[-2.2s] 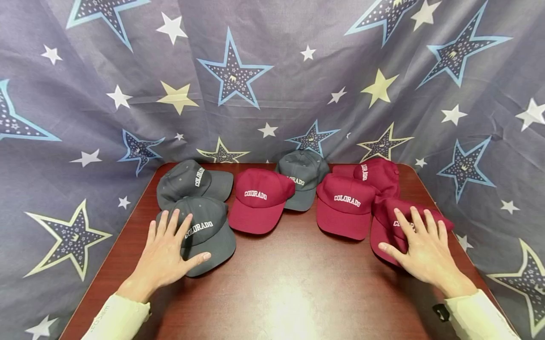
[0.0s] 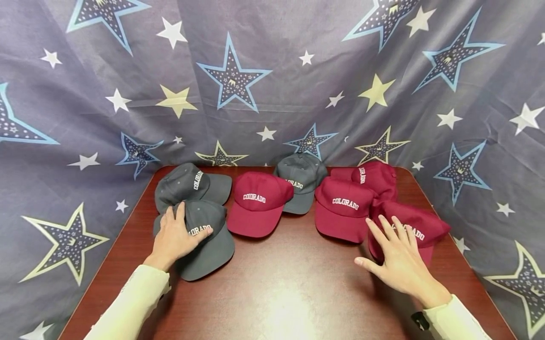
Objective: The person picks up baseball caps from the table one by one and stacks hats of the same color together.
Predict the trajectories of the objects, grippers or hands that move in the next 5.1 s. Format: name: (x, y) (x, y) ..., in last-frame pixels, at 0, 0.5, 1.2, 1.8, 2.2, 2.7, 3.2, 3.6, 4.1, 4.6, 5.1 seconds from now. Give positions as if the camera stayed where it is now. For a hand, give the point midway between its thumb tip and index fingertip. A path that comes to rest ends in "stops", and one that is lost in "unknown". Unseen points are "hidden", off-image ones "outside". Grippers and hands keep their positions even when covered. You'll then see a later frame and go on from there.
gray Colorado baseball cap: (199, 237) (199, 238) (200, 241) (197, 247) (201, 256) (213, 265) (230, 273) (241, 275) (244, 277) stops
left hand: (191, 214) (188, 215) (184, 216) (183, 219) (189, 226) (204, 235) (225, 242) (236, 244) stops
right hand: (352, 238) (349, 240) (347, 240) (344, 240) (341, 241) (340, 241) stops

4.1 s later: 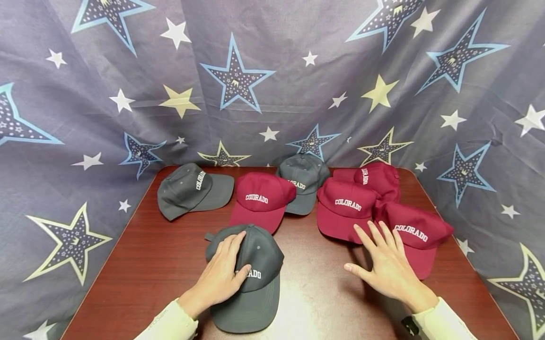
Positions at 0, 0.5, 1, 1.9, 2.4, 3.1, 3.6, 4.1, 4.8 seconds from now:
left hand: (242, 247) (242, 249) (240, 249) (232, 245) (223, 243) stops
right hand: (341, 245) (341, 245) (339, 244) (339, 226) (337, 209) (337, 194) stops

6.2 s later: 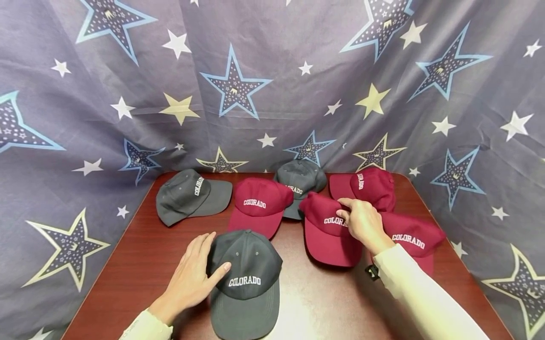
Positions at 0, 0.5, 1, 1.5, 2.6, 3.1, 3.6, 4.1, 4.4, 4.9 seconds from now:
maroon Colorado baseball cap: (334, 229) (335, 241) (334, 258) (332, 270) (328, 279) stops
right hand: (330, 205) (330, 216) (329, 231) (325, 243) (320, 250) (319, 250) (320, 247) (327, 240) (334, 234) (353, 225)

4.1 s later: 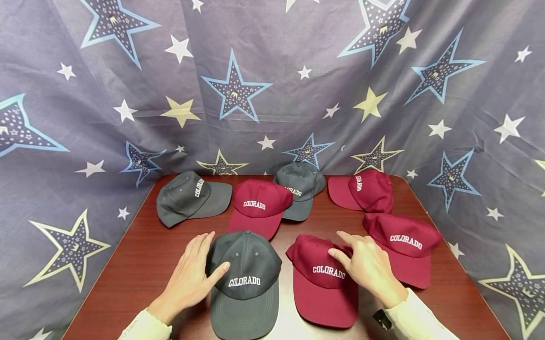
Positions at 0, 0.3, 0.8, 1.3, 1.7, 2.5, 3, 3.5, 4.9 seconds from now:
maroon Colorado baseball cap: (404, 247) (404, 247) (404, 247) (404, 247) (404, 247) (398, 246) (397, 246) (398, 248) (395, 240)
left hand: (216, 246) (215, 246) (225, 248) (236, 249) (243, 250) (252, 251) (254, 253) (254, 253) (241, 252)
right hand: (326, 240) (333, 234) (351, 226) (367, 219) (378, 217) (381, 222) (382, 225) (382, 225) (381, 212)

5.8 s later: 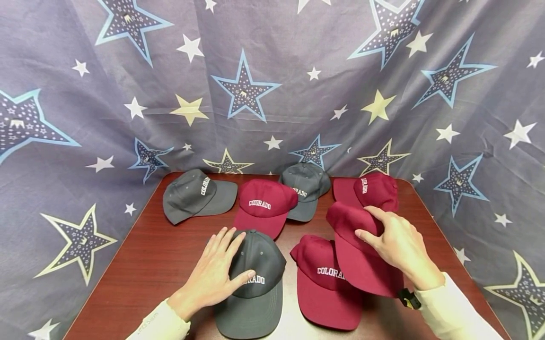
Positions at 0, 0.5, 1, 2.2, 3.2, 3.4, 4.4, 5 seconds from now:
maroon Colorado baseball cap: (365, 249) (348, 256) (337, 260) (330, 277) stops
right hand: (353, 218) (334, 223) (323, 229) (313, 247) (315, 244) (320, 241) (330, 236) (328, 238)

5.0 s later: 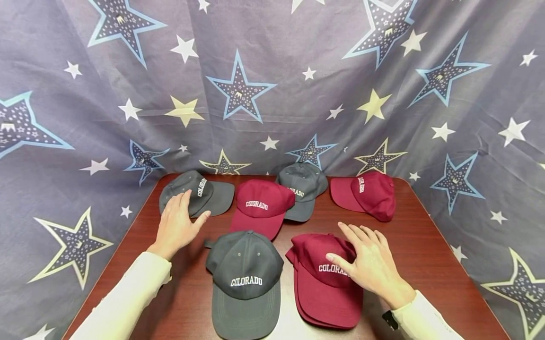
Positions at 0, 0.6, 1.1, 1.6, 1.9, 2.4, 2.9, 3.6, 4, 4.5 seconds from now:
gray Colorado baseball cap: (195, 195) (195, 195) (195, 195) (197, 195) (198, 198) (195, 209) (197, 209) (203, 199) (209, 196) (226, 209)
left hand: (194, 201) (190, 189) (190, 189) (190, 193) (188, 198) (185, 202) (184, 201) (187, 191) (192, 188) (211, 199)

